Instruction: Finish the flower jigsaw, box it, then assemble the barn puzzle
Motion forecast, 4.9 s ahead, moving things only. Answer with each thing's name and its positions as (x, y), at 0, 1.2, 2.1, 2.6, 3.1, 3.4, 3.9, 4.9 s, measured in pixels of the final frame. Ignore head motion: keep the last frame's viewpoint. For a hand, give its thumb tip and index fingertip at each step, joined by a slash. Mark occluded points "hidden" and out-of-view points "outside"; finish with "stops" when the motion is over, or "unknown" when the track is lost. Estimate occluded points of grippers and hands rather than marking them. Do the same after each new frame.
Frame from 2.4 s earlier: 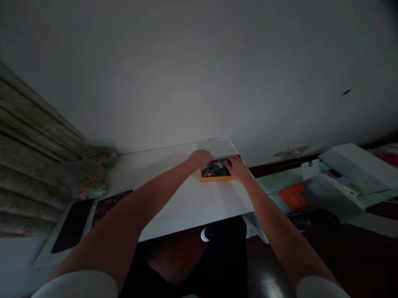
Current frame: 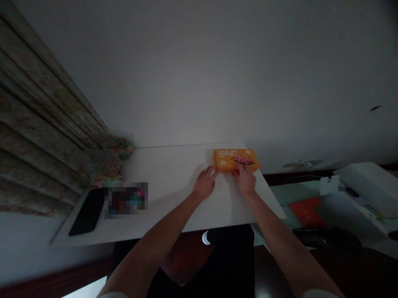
orange puzzle box: (236, 160) (232, 149) stops
clear plastic bag: (104, 169) (104, 169) (104, 169) (104, 169) (102, 171) (103, 161) (170, 191) (196, 198)
pile of colorful barn puzzle pieces: (106, 176) (106, 176) (106, 176) (106, 176) (102, 179) (103, 166) (171, 193) (202, 197)
left hand: (211, 181)/(218, 171) (169, 189)/(171, 180) (132, 205)/(134, 196) (95, 161)/(100, 149) (88, 151)/(95, 151) (88, 145)/(93, 146) (157, 160)/(155, 162) (182, 213)/(184, 195)
right hand: (235, 171)/(235, 163) (204, 190)/(207, 181) (170, 182)/(170, 180) (139, 196)/(144, 185) (139, 194)/(145, 185) (142, 192)/(145, 184) (181, 185)/(177, 186) (215, 188)/(213, 190)

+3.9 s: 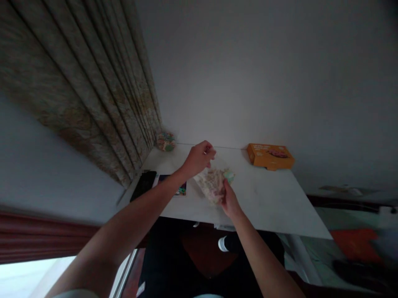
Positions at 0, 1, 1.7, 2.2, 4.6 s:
clear plastic bag: (213, 182) (229, 196) (227, 192) (229, 192) (265, 189)
pile of colorful barn puzzle pieces: (215, 185) (236, 197) (228, 194) (225, 194) (213, 187)
left hand: (215, 152)/(213, 153) (218, 206)/(219, 191) (222, 212)/(220, 187) (223, 212)/(221, 184) (237, 193)/(239, 191)
right hand: (224, 179)/(216, 180) (251, 190)/(247, 192) (251, 179)/(249, 180) (253, 174)/(250, 174) (289, 181)/(289, 184)

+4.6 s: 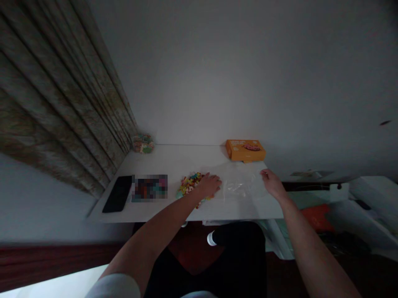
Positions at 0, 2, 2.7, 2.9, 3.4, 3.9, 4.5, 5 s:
clear plastic bag: (241, 182) (137, 146) (127, 148) (127, 148) (130, 145) (133, 146) stops
pile of colorful barn puzzle pieces: (194, 186) (196, 190) (196, 190) (196, 190) (196, 190) (196, 190) (192, 190) (197, 178)
left hand: (217, 188)/(219, 187) (126, 135)/(124, 137) (120, 174)/(128, 167) (119, 175)/(129, 168) (130, 153)/(136, 150) (132, 157)/(139, 156) (184, 196)/(186, 188) (198, 189)/(196, 176)
right hand: (260, 172)/(261, 175) (216, 173)/(218, 173) (116, 210)/(124, 213) (112, 209)/(120, 212) (112, 210)/(126, 203) (114, 206)/(122, 212) (194, 184)/(197, 180) (201, 181)/(200, 173)

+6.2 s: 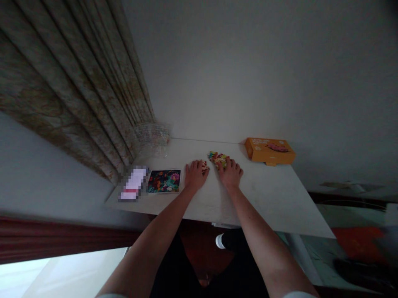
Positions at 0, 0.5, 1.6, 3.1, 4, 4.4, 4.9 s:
pile of colorful barn puzzle pieces: (215, 162) (216, 162) (211, 159) (214, 154) stops
left hand: (207, 169)/(204, 161) (207, 166)/(209, 162) (206, 159)/(205, 154) (209, 158)/(205, 151) (203, 154)/(203, 151) (211, 166)/(209, 156) (214, 169)/(216, 161)
right hand: (219, 163)/(226, 158) (215, 167)/(220, 162) (210, 162)/(215, 153) (218, 161)/(224, 155) (224, 162)/(225, 157) (231, 159)/(233, 154) (219, 163)/(220, 156)

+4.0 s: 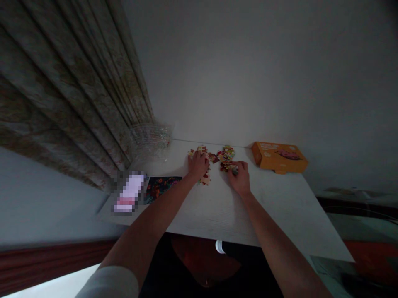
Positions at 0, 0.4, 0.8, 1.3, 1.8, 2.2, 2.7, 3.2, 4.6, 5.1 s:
left hand: (207, 160)/(206, 155) (215, 172)/(213, 162) (218, 176)/(221, 167) (213, 168)/(212, 163) unknown
right hand: (231, 169)/(231, 163) (238, 167)/(241, 161) (224, 169)/(225, 161) (227, 166)/(227, 162) (226, 162)/(228, 157) (223, 163)/(223, 156) (238, 158)/(236, 153) (223, 163)/(224, 156) (233, 162)/(232, 157) (222, 163)/(222, 156)

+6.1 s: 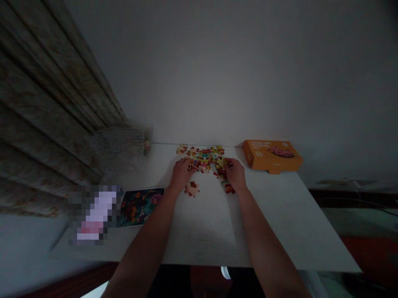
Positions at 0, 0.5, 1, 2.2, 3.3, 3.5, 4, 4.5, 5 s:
left hand: (193, 169)/(193, 160) (200, 169)/(197, 159) (200, 170)/(199, 160) (191, 166)/(194, 154) (189, 219)/(202, 213) (192, 218)/(203, 209) (194, 212)/(195, 200) (195, 210)/(200, 201) (193, 201)/(197, 192)
right hand: (226, 165)/(223, 160) (219, 165)/(218, 162) (209, 171)/(207, 166) (213, 165)/(218, 156) (219, 162)/(222, 159) (220, 163)/(221, 155) (234, 178)/(235, 176) (226, 186)/(231, 178) (237, 182)/(240, 174)

